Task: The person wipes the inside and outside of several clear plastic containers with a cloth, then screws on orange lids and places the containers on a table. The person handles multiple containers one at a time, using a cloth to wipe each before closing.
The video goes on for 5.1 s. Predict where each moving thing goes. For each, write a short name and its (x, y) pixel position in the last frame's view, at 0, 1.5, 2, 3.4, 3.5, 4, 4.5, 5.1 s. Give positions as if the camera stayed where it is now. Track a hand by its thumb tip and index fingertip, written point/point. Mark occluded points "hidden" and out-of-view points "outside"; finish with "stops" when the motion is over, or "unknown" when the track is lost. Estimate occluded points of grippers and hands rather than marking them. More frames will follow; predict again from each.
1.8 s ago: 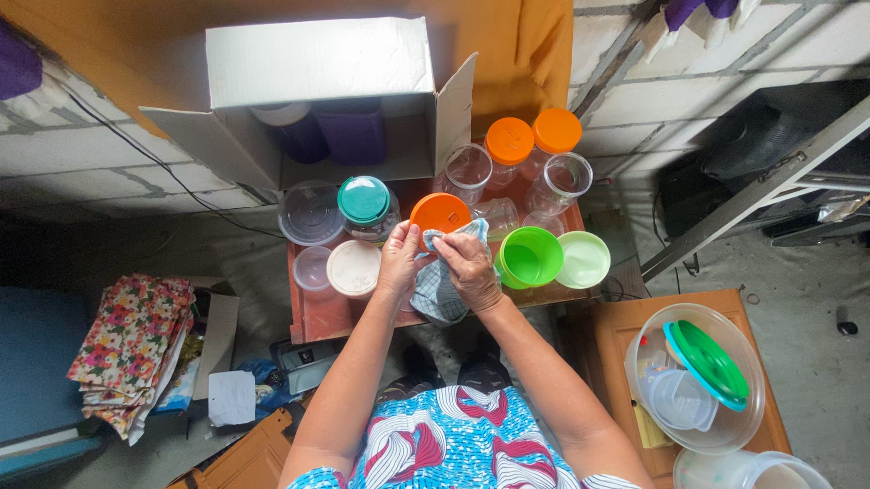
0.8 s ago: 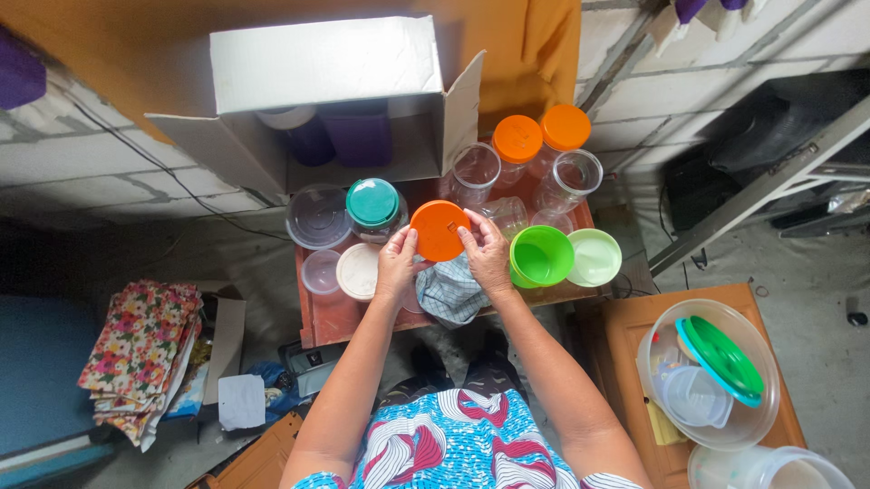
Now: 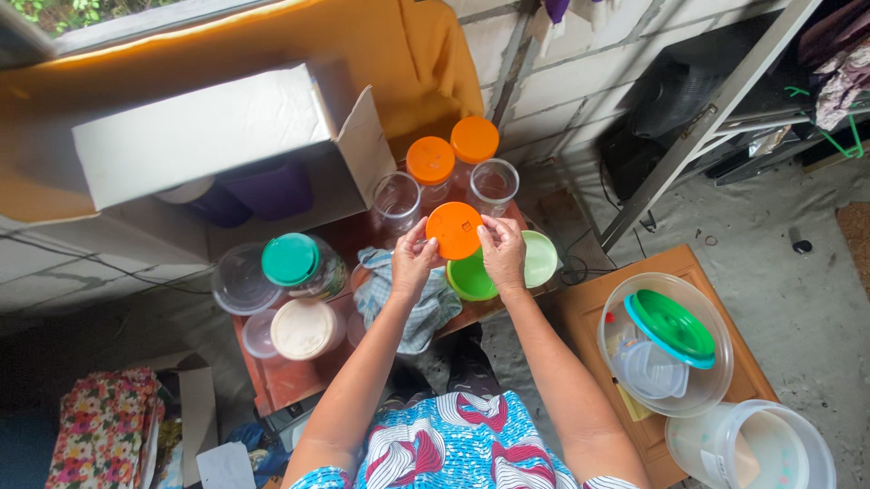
orange screw lid: (454, 230) (492, 182) (492, 178) (436, 246) (432, 248) (425, 259) (422, 258) (448, 226)
clear plastic jar: (491, 193) (490, 203) (490, 203) (401, 257) (398, 260) (395, 272) (395, 274) (419, 250)
left hand: (435, 240)/(426, 219) (479, 191)/(465, 174) (479, 195)/(465, 169) (407, 291)/(400, 240) (404, 295)/(391, 242) (398, 311)/(386, 253) (401, 309)/(384, 252) (431, 276)/(410, 219)
right hand: (479, 229)/(482, 219) (513, 177)/(514, 172) (515, 177)/(515, 170) (446, 241)/(446, 225) (428, 262)/(443, 227) (421, 293)/(428, 231) (420, 294)/(424, 229) (468, 228)/(463, 214)

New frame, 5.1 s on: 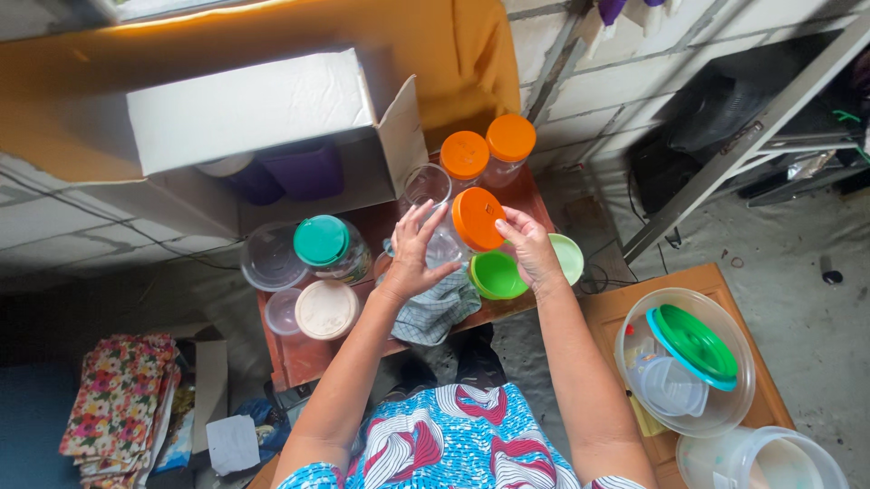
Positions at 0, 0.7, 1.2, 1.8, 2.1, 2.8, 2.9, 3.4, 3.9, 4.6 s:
orange screw lid: (478, 219) (545, 182) (531, 177) (525, 170) (532, 169) (527, 179) stops
clear plastic jar: (447, 240) (529, 209) (523, 205) (518, 200) (522, 199) (515, 205) stops
blue checked cloth: (435, 304) (435, 304) (435, 304) (435, 304) (435, 304) (435, 304) (435, 304) (424, 301) (421, 296) (420, 295)
left hand: (459, 267)/(444, 207) (520, 204)/(508, 173) (509, 194)/(498, 178) (505, 188)/(492, 177) (506, 186)/(494, 176) (455, 231)/(447, 212) (441, 243)/(433, 226) (405, 269)/(394, 250) (400, 267)/(390, 254) (395, 263)/(386, 247)
right hand: (500, 222)/(495, 208) (563, 192)/(564, 178) (548, 187)/(549, 176) (545, 183)/(544, 177) (550, 180)/(550, 175) (531, 217)/(539, 206) (519, 224)/(526, 213) (447, 256)/(449, 245) (429, 243)/(441, 223) (430, 224)/(438, 217)

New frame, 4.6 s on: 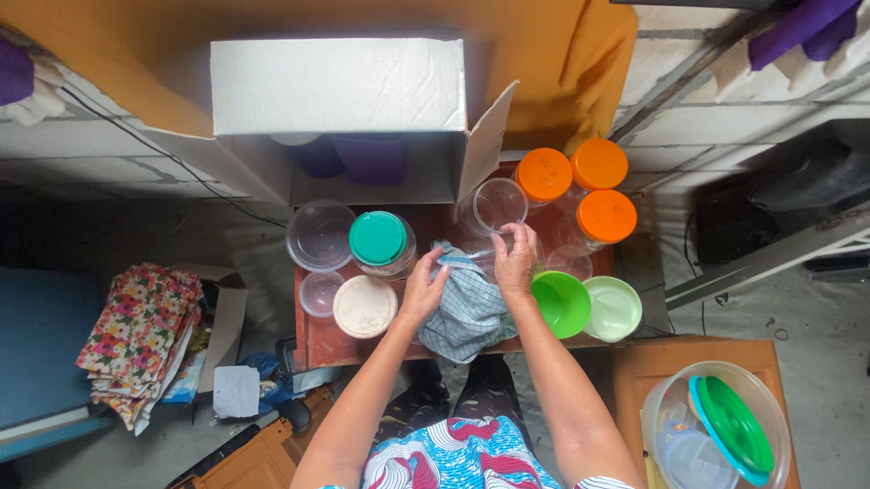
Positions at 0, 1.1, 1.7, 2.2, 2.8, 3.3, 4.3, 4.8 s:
clear plastic jar: (492, 211) (482, 274) (442, 303) (443, 306) (437, 295) (437, 284) (470, 284) (481, 273)
blue checked cloth: (464, 306) (488, 336) (484, 309) (471, 301) (494, 307) (484, 312) (496, 341) (506, 332)
left hand: (447, 268)/(439, 248) (480, 330)/(446, 269) (464, 349)/(415, 319) (462, 356)/(414, 331) (460, 343)/(410, 315) (456, 337)/(411, 300) (470, 348)/(444, 287) (480, 322)/(439, 261)
right hand: (494, 236)/(504, 230) (531, 295)/(537, 287) (501, 292)/(510, 265) (499, 294)/(503, 284) (506, 273)/(510, 263) (484, 278)/(487, 259) (518, 264)/(524, 274) (537, 254)/(542, 266)

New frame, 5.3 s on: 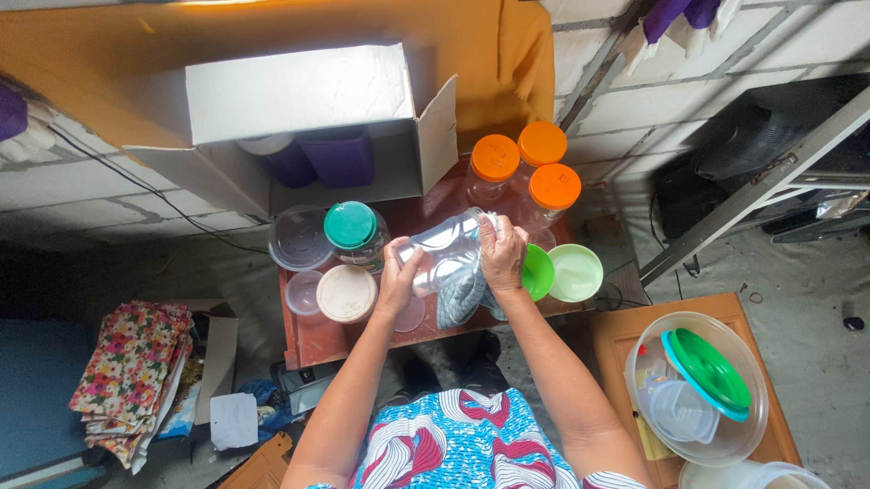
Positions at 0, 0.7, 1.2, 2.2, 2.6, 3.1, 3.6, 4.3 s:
clear plastic jar: (443, 250) (440, 243) (439, 248) (446, 251) (440, 252) (433, 258) (437, 258) (442, 270)
left hand: (421, 247)/(408, 234) (434, 274)/(398, 238) (412, 255)/(397, 238) (442, 299)/(429, 228) (446, 310)/(429, 226) (433, 304)/(422, 232) (439, 301)/(428, 230) (445, 314)/(435, 242)
right hand: (481, 218)/(489, 226) (483, 215)/(488, 229) (478, 229)/(485, 234) (461, 229)/(476, 239) (470, 228)/(479, 239) (461, 237)/(469, 239) (463, 232)/(470, 236) (466, 237)/(472, 244)

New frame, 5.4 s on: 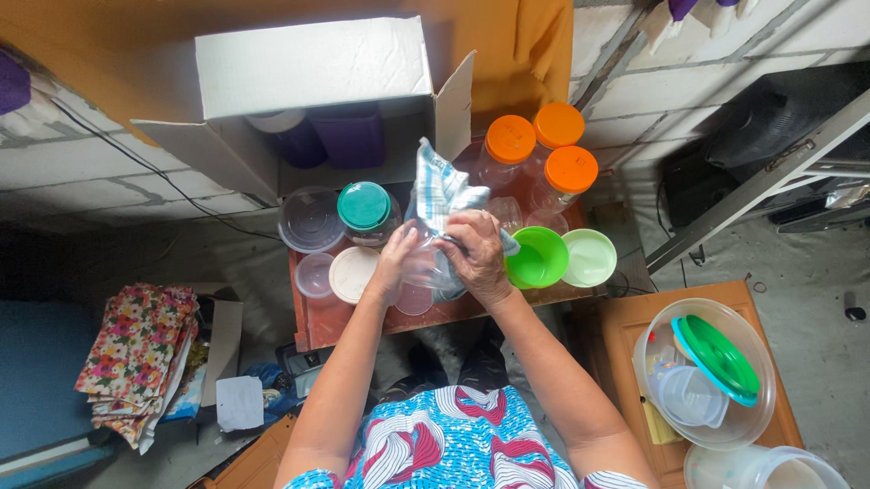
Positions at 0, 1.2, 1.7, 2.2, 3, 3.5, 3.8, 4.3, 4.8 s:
clear plastic jar: (427, 253) (440, 252) (436, 257) (439, 260) (446, 251) (423, 227) (433, 231) (437, 232) (438, 251)
blue checked cloth: (447, 208) (459, 263) (462, 264) (464, 266) (465, 266) (462, 215) (471, 209) (453, 242) (458, 257)
left hand: (412, 232)/(416, 223) (441, 269)/(420, 224) (423, 263)/(433, 237) (453, 273)/(432, 227) (433, 248)/(431, 225) (411, 218)/(400, 200) (417, 227)/(409, 208) (417, 230)/(412, 212) (425, 246)/(415, 222)
right hand: (437, 245)/(447, 235) (466, 203)/(471, 216) (483, 200)/(485, 224) (468, 206)/(473, 224) (486, 212)/(477, 201) (448, 256)/(451, 227) (462, 230)/(464, 224) (453, 231)/(466, 213) (472, 198)/(467, 177)

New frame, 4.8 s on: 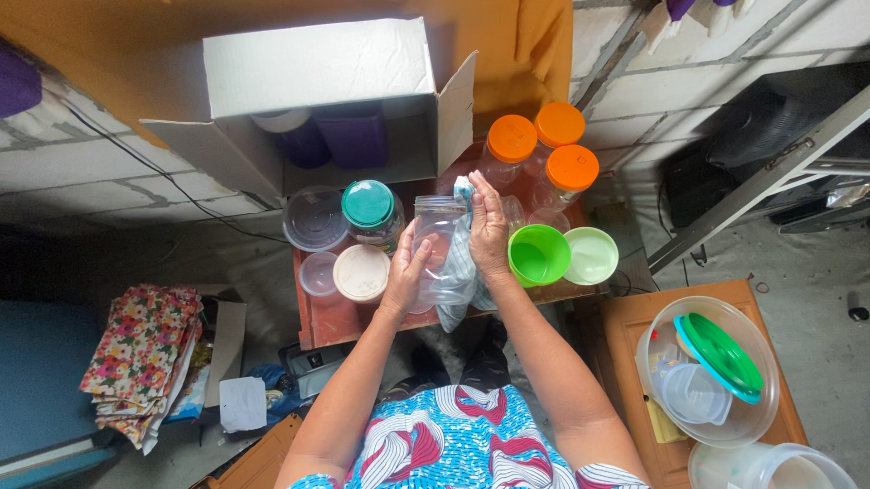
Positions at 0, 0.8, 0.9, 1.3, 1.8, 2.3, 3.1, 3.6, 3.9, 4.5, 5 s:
clear plastic jar: (440, 249) (446, 255) (441, 252) (438, 251) (448, 243) (440, 235) (433, 239) (426, 245) (431, 232) stops
blue checked cloth: (461, 254) (468, 250) (465, 265) (472, 244) (470, 245) (469, 241) (468, 248) (465, 249) (459, 249) (460, 248) (463, 228)
left hand: (427, 244)/(418, 220) (430, 239)/(435, 214) (444, 249)/(424, 202) (433, 257)/(415, 206) (444, 254)/(426, 207) (451, 253)/(415, 196) (441, 251)/(412, 199) (416, 248)/(416, 210) (441, 255)/(406, 194) (413, 248)/(416, 212) (418, 249)/(408, 215)
right hand: (474, 195)/(469, 175) (491, 198)/(484, 214) (482, 200)/(483, 218) (490, 187)/(483, 196) (477, 179)/(472, 186) (467, 165)/(477, 161) (452, 212)/(445, 210) (447, 209)/(440, 210) (453, 191)/(450, 182) (453, 188)/(446, 177) (487, 166)/(476, 141)

